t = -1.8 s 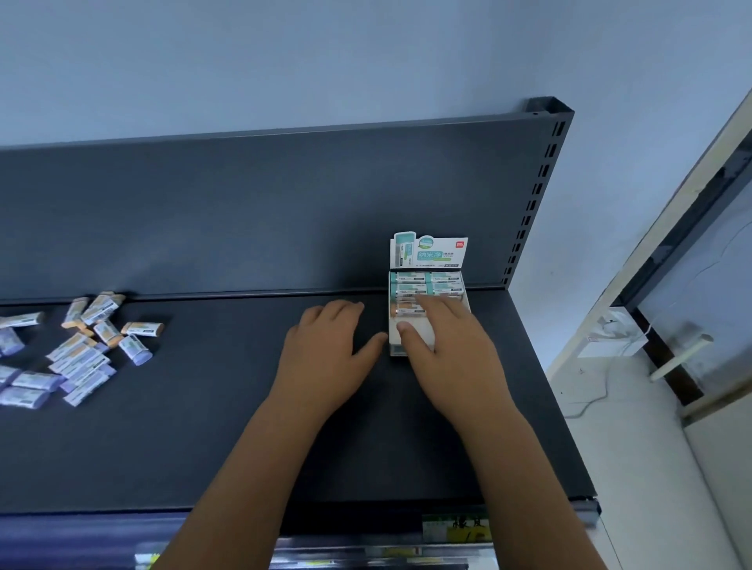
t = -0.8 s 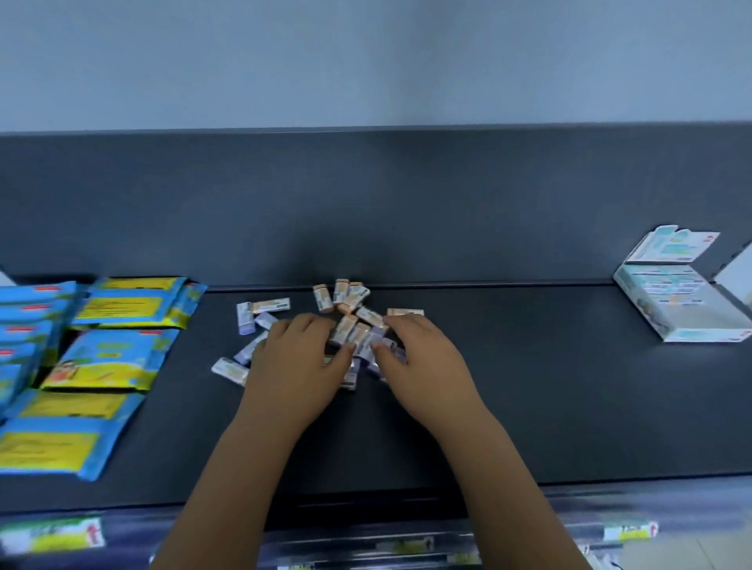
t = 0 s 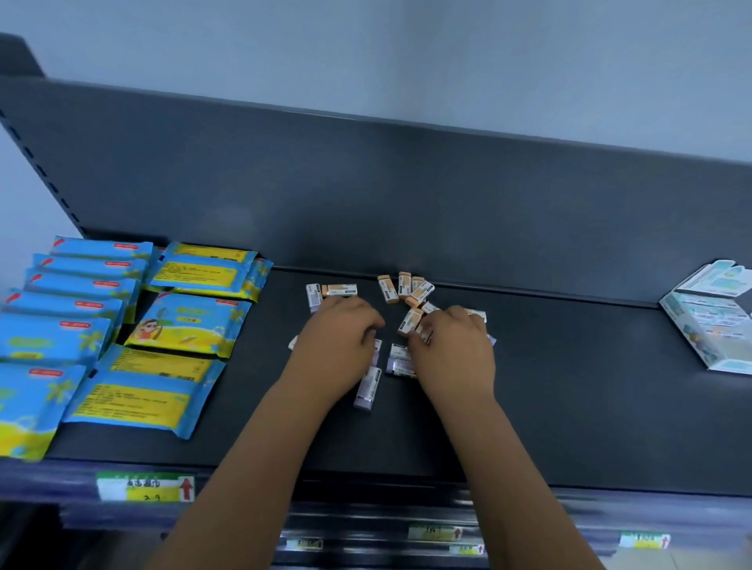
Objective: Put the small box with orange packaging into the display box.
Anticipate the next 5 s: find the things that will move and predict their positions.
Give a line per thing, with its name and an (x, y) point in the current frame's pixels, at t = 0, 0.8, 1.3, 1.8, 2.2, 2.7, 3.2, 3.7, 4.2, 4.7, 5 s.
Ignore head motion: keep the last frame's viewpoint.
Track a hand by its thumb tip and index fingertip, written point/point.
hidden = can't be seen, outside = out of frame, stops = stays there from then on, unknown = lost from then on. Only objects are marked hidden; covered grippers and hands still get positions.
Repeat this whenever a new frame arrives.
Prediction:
small orange-and-white box: (410, 322) (390, 319) (384, 324) (452, 331) (601, 342) (735, 336) (707, 328) (702, 326) (703, 326) (722, 324) (710, 329)
small orange-and-white box: (424, 333) (419, 327) (438, 332) (497, 331) (654, 334) outside (730, 330) (722, 330) (713, 330) outside (747, 329)
left hand: (362, 333)/(377, 326) (395, 322)/(392, 310) (384, 327)/(391, 313) (452, 338)/(462, 321) (607, 353)/(617, 335) (751, 341)/(750, 323) (715, 330)/(712, 323) (701, 327)/(701, 325) (697, 327)/(702, 328) (740, 331)/(725, 322) (719, 342)/(687, 319)
right hand: (418, 336)/(428, 341) (426, 336)/(426, 339) (451, 344)/(438, 325) (513, 347)/(499, 327) (682, 350)/(668, 331) outside outside/(749, 325) outside/(740, 323) (748, 334)/(737, 328) outside outside

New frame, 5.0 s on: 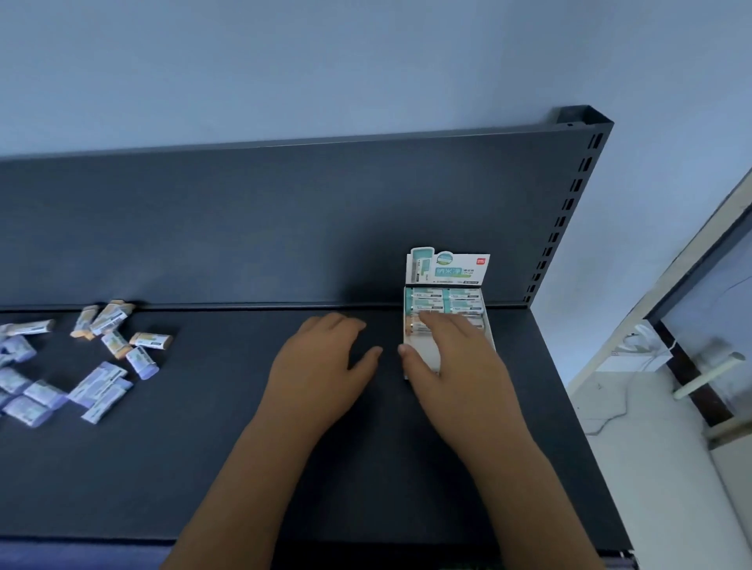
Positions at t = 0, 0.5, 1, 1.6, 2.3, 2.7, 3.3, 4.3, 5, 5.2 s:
small orange-and-white box: (110, 321) (110, 321) (110, 321) (106, 321) (80, 341) (69, 343) (34, 349) (315, 356) (431, 317) (433, 316)
small orange-and-white box: (116, 343) (116, 343) (116, 343) (114, 343) (105, 361) (107, 358) (94, 364) (367, 336) (473, 316) (468, 315)
left hand: (375, 349)/(363, 323) (191, 357)/(202, 341) outside/(22, 372) (52, 337)/(82, 326) (42, 351)/(57, 336) (42, 350)/(51, 339) (1, 358)/(16, 334) (312, 366)/(320, 344) (419, 323)/(424, 317) (421, 317)/(421, 317)
right hand: (406, 346)/(418, 315) (216, 356)/(241, 323) (46, 381)/(66, 360) (85, 384)/(87, 369) (81, 363)/(82, 358) (82, 365)/(82, 356) (73, 378)/(68, 359) (366, 345)/(360, 334) (482, 330)/(476, 311) (475, 325)/(470, 309)

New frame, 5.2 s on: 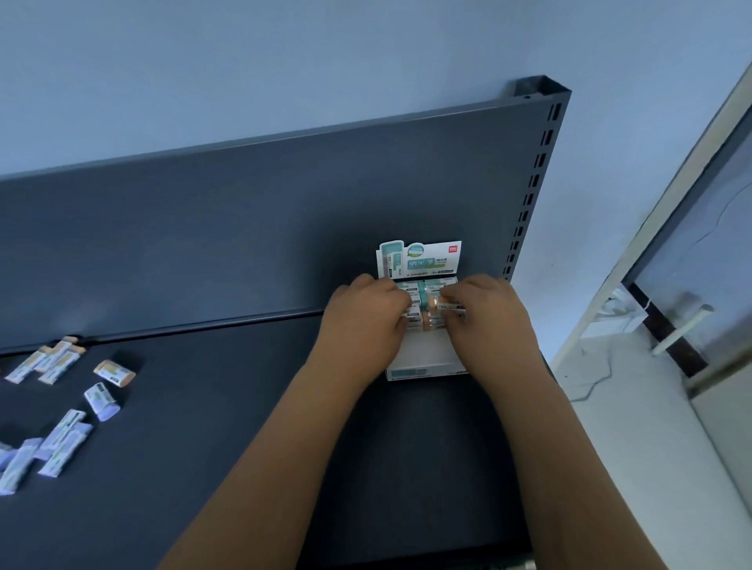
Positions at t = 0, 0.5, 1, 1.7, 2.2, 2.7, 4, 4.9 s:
small orange-and-white box: (28, 364) (28, 364) (28, 364) (28, 364) (28, 364) (28, 364) (16, 366) (14, 379)
small orange-and-white box: (55, 354) (55, 354) (55, 354) (55, 354) (55, 354) (55, 354) (54, 352) (43, 392)
left hand: (398, 314)/(398, 314) (393, 314)/(394, 318) (389, 324)/(393, 325) (390, 326)/(389, 326) (390, 323)/(372, 293) (286, 343)/(261, 334) outside/(7, 371) outside
right hand: (455, 316)/(447, 299) (452, 315)/(437, 305) (457, 320)/(442, 307) (450, 319)/(444, 318) (426, 319)/(436, 297) (306, 334)/(337, 298) (12, 385)/(34, 364) (5, 402)/(28, 397)

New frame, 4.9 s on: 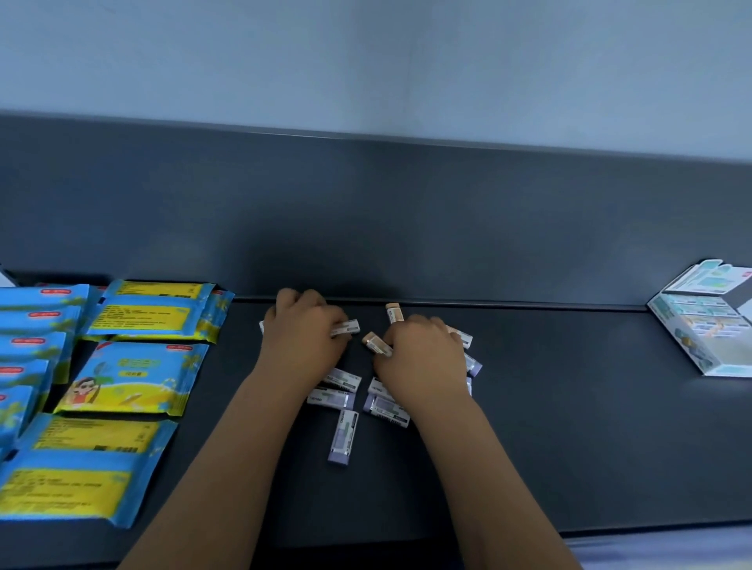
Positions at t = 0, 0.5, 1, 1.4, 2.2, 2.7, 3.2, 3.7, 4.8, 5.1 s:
small orange-and-white box: (343, 328) (330, 322) (354, 340) (453, 339) (722, 340) (727, 333) (712, 344) (705, 342) (715, 341) (714, 340)
small orange-and-white box: (378, 344) (377, 322) (405, 337) (519, 337) outside outside outside outside outside outside
left hand: (348, 331)/(347, 322) (328, 329)/(331, 309) (351, 350)/(354, 331) (456, 351)/(456, 329) (730, 347)/(734, 331) (730, 341)/(732, 332) (728, 354)/(720, 338) (717, 340)/(699, 336) outside/(719, 347) outside/(729, 348)
right hand: (383, 347)/(388, 346) (386, 333)/(380, 313) (415, 349)/(404, 331) (520, 348)/(514, 338) outside outside outside outside/(741, 331) outside/(741, 361) outside/(735, 340)

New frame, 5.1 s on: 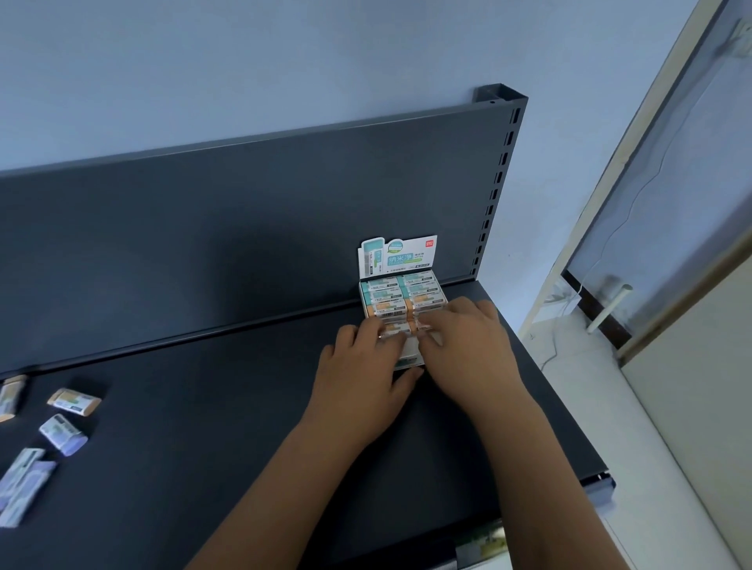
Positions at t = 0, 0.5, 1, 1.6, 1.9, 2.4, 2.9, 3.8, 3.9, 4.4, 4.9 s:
small orange-and-white box: (427, 323) (388, 334) (339, 348) hidden hidden hidden hidden hidden hidden hidden hidden
small orange-and-white box: (11, 397) (11, 397) (11, 397) (11, 397) (11, 397) outside outside outside outside outside (132, 387)
small orange-and-white box: (74, 402) (74, 402) (74, 402) (74, 402) (55, 409) (22, 422) (9, 445) outside (2, 440) (7, 445) (169, 396)
left hand: (416, 367)/(405, 334) (353, 353)/(314, 306) (81, 410)/(69, 366) outside outside outside outside outside outside outside (104, 414)/(110, 386)
right hand: (429, 329)/(421, 321) (361, 323)/(382, 284) (97, 389)/(148, 332) outside (3, 436)/(39, 419) (2, 445)/outside (4, 455)/outside (13, 461)/outside (8, 462)/outside outside (161, 417)/(149, 389)

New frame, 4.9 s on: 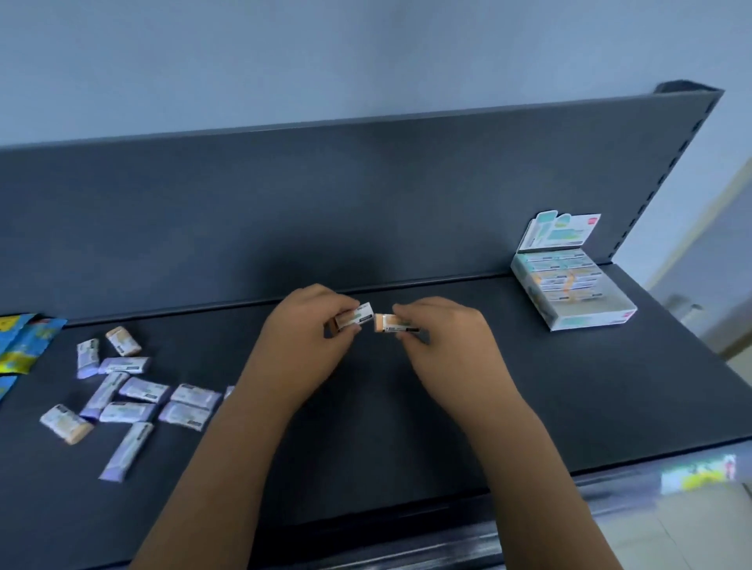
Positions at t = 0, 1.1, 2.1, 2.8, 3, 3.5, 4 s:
small orange-and-white box: (354, 316) (575, 289) (566, 287) (567, 289) (566, 288) (569, 288) (577, 277)
small orange-and-white box: (396, 323) (592, 290) (574, 289) (572, 294) (570, 293) (571, 293) hidden
left hand: (352, 330)/(358, 307) (576, 294)/(576, 277) (548, 295)/(556, 294) (541, 298)/(552, 295) (543, 293)/(551, 291) (562, 294)/(560, 294) (526, 296)/(494, 267)
right hand: (406, 335)/(394, 311) (623, 289)/(607, 270) (607, 287)/(592, 276) (606, 296)/(596, 286) (602, 291)/(590, 283) (599, 288)/(588, 281) (569, 264)/(570, 246)

